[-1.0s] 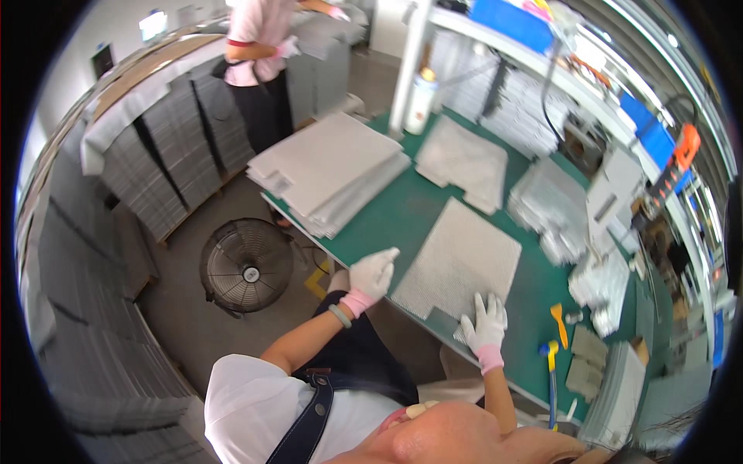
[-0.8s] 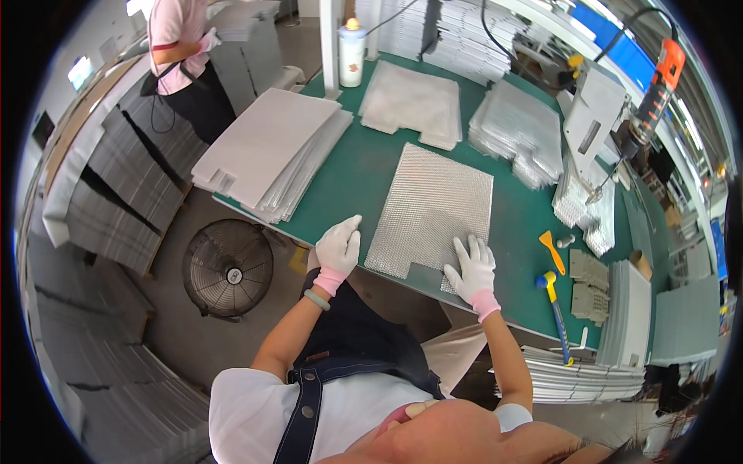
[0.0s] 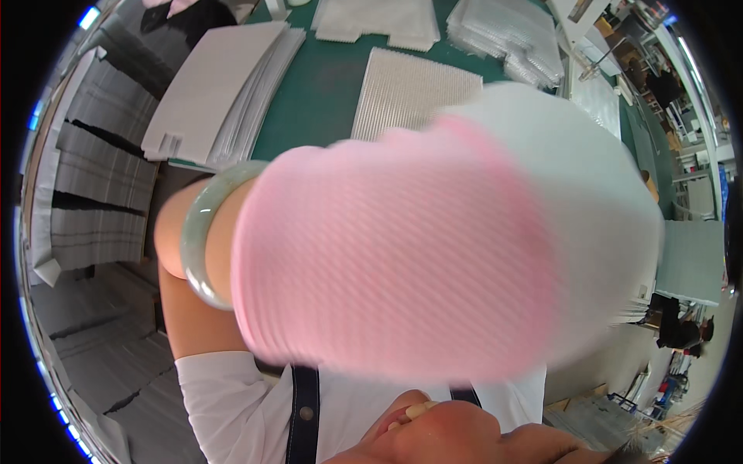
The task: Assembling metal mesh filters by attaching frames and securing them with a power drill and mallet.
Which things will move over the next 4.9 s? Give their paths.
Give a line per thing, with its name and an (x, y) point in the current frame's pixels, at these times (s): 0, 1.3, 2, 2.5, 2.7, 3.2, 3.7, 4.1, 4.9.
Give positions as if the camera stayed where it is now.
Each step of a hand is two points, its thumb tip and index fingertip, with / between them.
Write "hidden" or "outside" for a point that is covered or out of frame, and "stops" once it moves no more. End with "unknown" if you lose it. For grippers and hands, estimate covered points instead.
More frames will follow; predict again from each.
notched silver metal mesh sheet: (416, 102) (420, 144) (434, 111) (434, 124) (435, 130) (422, 140) stops
left hand: (487, 215)/(539, 193) (393, 177)/(410, 150) (379, 217)/(401, 175) (366, 194)/(390, 162) (375, 189)/(392, 163) (424, 190)/(449, 161) (428, 221)/(462, 174) (432, 204)/(465, 170) (431, 192)/(462, 170)
right hand: (434, 188)/(441, 166) (424, 189)/(435, 155) (420, 214)/(423, 170) (540, 178)/(556, 167) (573, 206)/(584, 203) (514, 218)/(522, 212) (525, 221)/(530, 215) stops

